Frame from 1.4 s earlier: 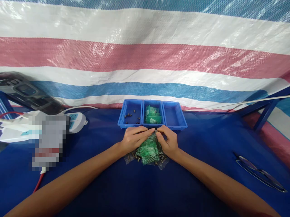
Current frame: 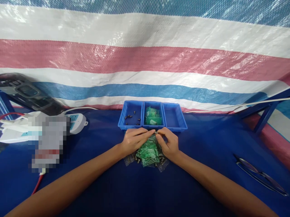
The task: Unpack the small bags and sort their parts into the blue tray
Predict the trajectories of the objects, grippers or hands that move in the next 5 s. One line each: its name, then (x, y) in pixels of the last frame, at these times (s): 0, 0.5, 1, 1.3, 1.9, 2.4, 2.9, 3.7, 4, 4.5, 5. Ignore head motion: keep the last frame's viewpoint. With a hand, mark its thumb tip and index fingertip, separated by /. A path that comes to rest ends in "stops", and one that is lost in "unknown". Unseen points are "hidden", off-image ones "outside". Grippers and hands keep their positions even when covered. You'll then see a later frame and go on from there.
right hand: (158, 135)/(156, 136) (157, 134)/(156, 138) (157, 135)/(158, 143) (157, 134)/(158, 142) (161, 131)/(156, 132) (159, 132)/(156, 133) (158, 133)/(156, 135) (158, 133)/(156, 136) (157, 134)/(154, 136) (156, 135)/(152, 133) (156, 134)/(152, 133)

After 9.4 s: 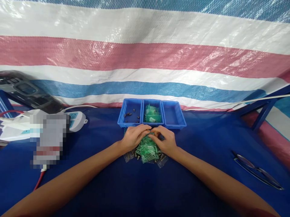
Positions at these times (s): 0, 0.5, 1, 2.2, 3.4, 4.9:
left hand: (148, 132)/(150, 129) (147, 133)/(151, 130) (151, 135)/(152, 131) (146, 131)/(147, 129) (146, 132)/(143, 134) (148, 135)/(146, 136)
right hand: (151, 135)/(150, 133) (152, 134)/(151, 133) (156, 132)/(154, 136) (155, 133)/(154, 139) (154, 133)/(154, 140) (153, 134)/(150, 133)

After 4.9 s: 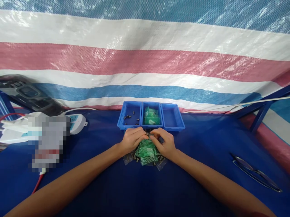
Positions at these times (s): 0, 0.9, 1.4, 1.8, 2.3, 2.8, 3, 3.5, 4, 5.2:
small dark metal part: (148, 134) (149, 133) (151, 134) (151, 134) (150, 132) (148, 130) (148, 130) (135, 111) hidden hidden
left hand: (147, 137)/(145, 138) (146, 134)/(149, 132) (147, 136)/(151, 133) (148, 136)/(152, 133) (147, 134)/(150, 132) (146, 133)/(147, 131) (146, 134)/(147, 131) (136, 114)/(137, 111) (140, 149)/(133, 140) (129, 158)/(136, 143)
right hand: (152, 136)/(150, 135) (152, 137)/(150, 136) (153, 136)/(151, 136) (153, 136)/(151, 138) (153, 137)/(152, 140) (152, 137)/(151, 140) (151, 137)/(150, 140) (153, 137)/(151, 141) (153, 146)/(155, 143) (165, 158)/(161, 143)

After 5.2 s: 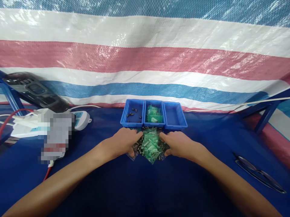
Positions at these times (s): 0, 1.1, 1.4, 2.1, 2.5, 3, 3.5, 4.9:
left hand: (131, 154)/(138, 140) (142, 166)/(139, 146) (138, 171)/(138, 157) (141, 148)/(139, 151) (149, 130)/(152, 127) stops
right hand: (167, 155)/(163, 141) (155, 158)/(163, 156) (154, 151)/(163, 152) (155, 133)/(163, 140) (159, 128)/(156, 131) (156, 133)/(152, 130) stops

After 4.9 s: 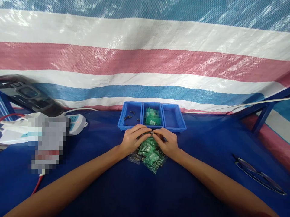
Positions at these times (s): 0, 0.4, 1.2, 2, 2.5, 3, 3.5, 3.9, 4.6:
right hand: (154, 135)/(152, 133) (155, 135)/(151, 133) (155, 135)/(152, 132) (155, 136)/(152, 132) (156, 136)/(154, 134) (157, 135)/(153, 130) (153, 138)/(155, 137) (159, 136)/(154, 138) (156, 137)/(168, 146)

